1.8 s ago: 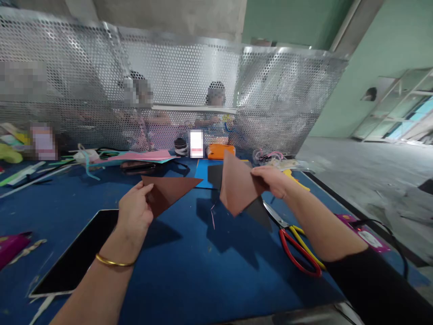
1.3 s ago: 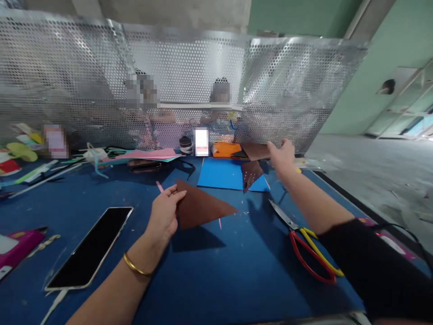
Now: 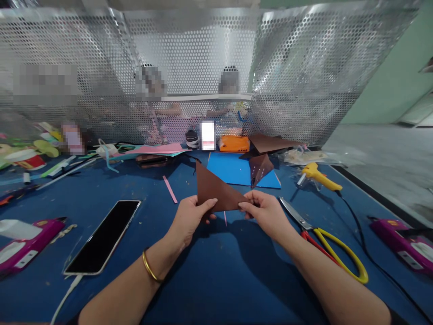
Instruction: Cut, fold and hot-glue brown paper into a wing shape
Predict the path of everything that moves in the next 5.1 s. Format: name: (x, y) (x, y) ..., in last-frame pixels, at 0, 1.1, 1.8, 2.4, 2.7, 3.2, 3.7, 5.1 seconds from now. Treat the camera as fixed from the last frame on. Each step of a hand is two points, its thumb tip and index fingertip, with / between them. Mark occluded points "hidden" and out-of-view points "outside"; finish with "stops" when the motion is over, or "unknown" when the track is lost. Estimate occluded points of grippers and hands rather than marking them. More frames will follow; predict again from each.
brown paper triangle: (216, 193) (214, 185) (220, 187) (234, 211) (241, 220) (232, 228) (236, 220) (230, 236)
left hand: (219, 198)/(216, 201) (206, 189)/(199, 185) (208, 190)/(204, 192) (199, 193)/(197, 183) (215, 229)/(237, 226) (229, 297)/(233, 248) outside/(240, 258) outside/(236, 281)
right hand: (239, 202)/(242, 206) (239, 201)/(232, 186) (237, 203)/(236, 199) (242, 236)/(235, 236) (236, 258)/(234, 255) (247, 279)/(231, 252) (206, 216)/(219, 232) unknown

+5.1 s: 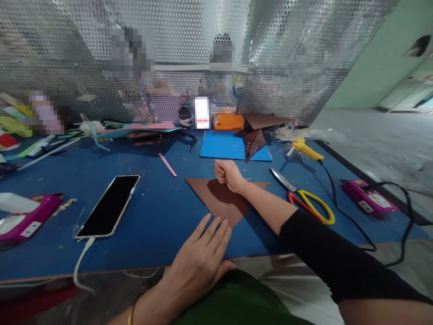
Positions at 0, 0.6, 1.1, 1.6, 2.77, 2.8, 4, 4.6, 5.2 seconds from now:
brown paper triangle: (227, 199) (230, 194) (227, 194) (228, 196) (237, 201) (238, 201) (234, 205) (236, 194) (230, 202)
left hand: (236, 263)/(234, 230) (236, 257)/(234, 232) (237, 260)/(233, 230) (236, 260)/(234, 231) (230, 251)/(232, 232) (228, 245)/(232, 233) (225, 199)/(220, 180) (214, 201)/(219, 197) (238, 250)/(229, 224)

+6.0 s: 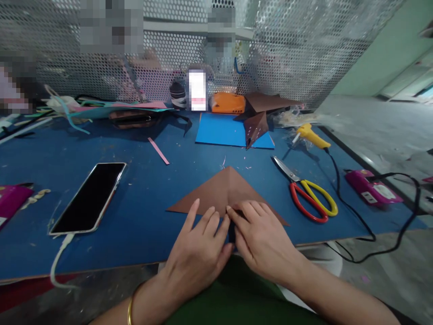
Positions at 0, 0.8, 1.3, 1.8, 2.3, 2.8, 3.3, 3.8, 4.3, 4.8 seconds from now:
brown paper triangle: (227, 195) (230, 198) (229, 199) (229, 198) (229, 198) (229, 201) (230, 201) (249, 175) (236, 199) (235, 195)
left hand: (232, 240)/(230, 215) (233, 241)/(231, 217) (240, 266)/(230, 222) (225, 185)/(217, 179) (228, 187)/(216, 171) (223, 177)/(220, 167) (229, 187)/(221, 178) (235, 171)/(241, 178) (227, 219)/(230, 215) (225, 214)/(229, 216)
right hand: (236, 227)/(226, 210) (256, 232)/(239, 224) (225, 190)/(237, 179) (232, 188)/(241, 170) (232, 186)/(237, 173) (235, 185)/(238, 171) (234, 185)/(236, 174) (268, 175)/(255, 175) (256, 217)/(243, 212) (254, 213)/(247, 214)

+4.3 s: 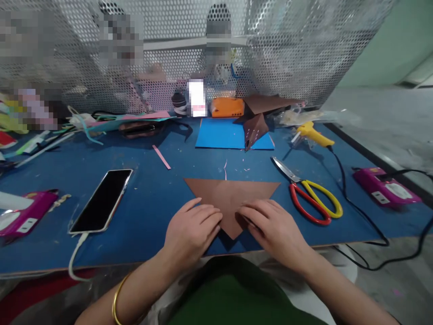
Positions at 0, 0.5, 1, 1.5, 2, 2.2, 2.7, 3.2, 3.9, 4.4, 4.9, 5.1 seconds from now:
left hand: (221, 220)/(225, 217) (221, 216)/(224, 218) (223, 210)/(221, 218) (221, 208)/(217, 217) (222, 208)/(215, 219) (221, 208)/(215, 217) (221, 208)/(215, 218) (225, 212)/(231, 205) (234, 245)/(237, 212) (237, 246)/(235, 219) (236, 250)/(223, 217) (242, 251)/(239, 218)
right hand: (251, 218)/(238, 213) (249, 214)/(243, 215) (243, 209)/(245, 216) (243, 208)/(248, 217) (242, 209)/(251, 218) (243, 208)/(252, 218) (243, 208)/(251, 218) (245, 210)/(250, 214) (237, 246)/(233, 215) (236, 244)/(231, 216) (245, 242)/(241, 218) (244, 244)/(240, 218)

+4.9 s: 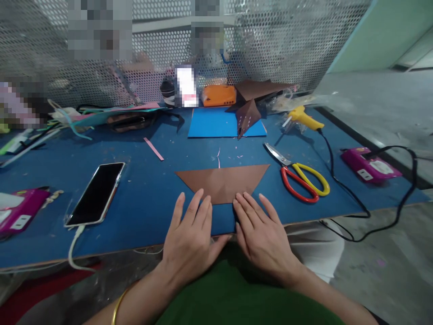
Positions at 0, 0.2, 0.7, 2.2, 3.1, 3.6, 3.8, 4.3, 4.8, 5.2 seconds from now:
brown paper triangle: (223, 184) (223, 183) (222, 183) (216, 174) (193, 131) (169, 126) (155, 124) (163, 124) (172, 129) (175, 129)
red and yellow scissors: (290, 167) (290, 167) (290, 167) (290, 167) (288, 169) (234, 133) (226, 158) (222, 164) (219, 164) (219, 165)
left hand: (228, 231)/(215, 202) (234, 232)/(231, 202) (235, 233)/(230, 203) (206, 182)/(217, 195) (199, 147)/(197, 146) (182, 140)/(180, 141) (171, 135)/(170, 136) (177, 135)/(177, 138) (188, 142)/(189, 144) (188, 143)/(190, 143)
right hand: (237, 224)/(233, 203) (237, 225)/(233, 202) (241, 226)/(237, 204) (243, 193)/(231, 183) (303, 188)/(293, 168) (222, 138)/(222, 133) (218, 161)/(216, 158) (215, 174)/(217, 173) (210, 172)/(211, 171) (211, 172)/(213, 173)

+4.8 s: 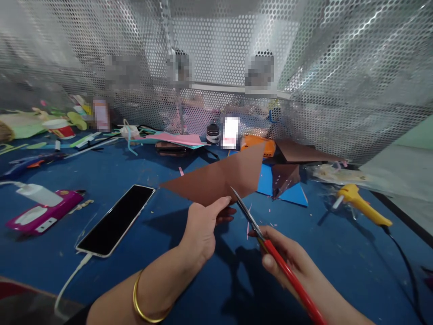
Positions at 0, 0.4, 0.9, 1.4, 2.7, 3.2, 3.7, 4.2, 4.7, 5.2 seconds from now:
brown paper triangle: (219, 180) (222, 181) (224, 181) (225, 182) (228, 181) (229, 180) (229, 179) (230, 179) (228, 182) (215, 178)
red and yellow scissors: (265, 243) (262, 243) (260, 243) (260, 244) (260, 245) (260, 245) (260, 245) (261, 245) (263, 246) (275, 237)
left hand: (232, 199)/(231, 199) (232, 200)/(232, 199) (233, 201)/(234, 201) (235, 201)/(236, 202) (235, 195)/(236, 198) (234, 196)/(235, 199) (235, 196)/(235, 198) (235, 195)/(233, 195) (231, 194)/(231, 195) (220, 187)/(216, 186)
right hand: (255, 256)/(247, 240) (255, 253)/(249, 244) (254, 250)/(249, 246) (253, 249)/(246, 245) (253, 254)/(242, 239) (253, 255)/(241, 239) (254, 255)/(240, 241) (253, 257)/(240, 242) (262, 266)/(244, 246) (279, 247)/(273, 227)

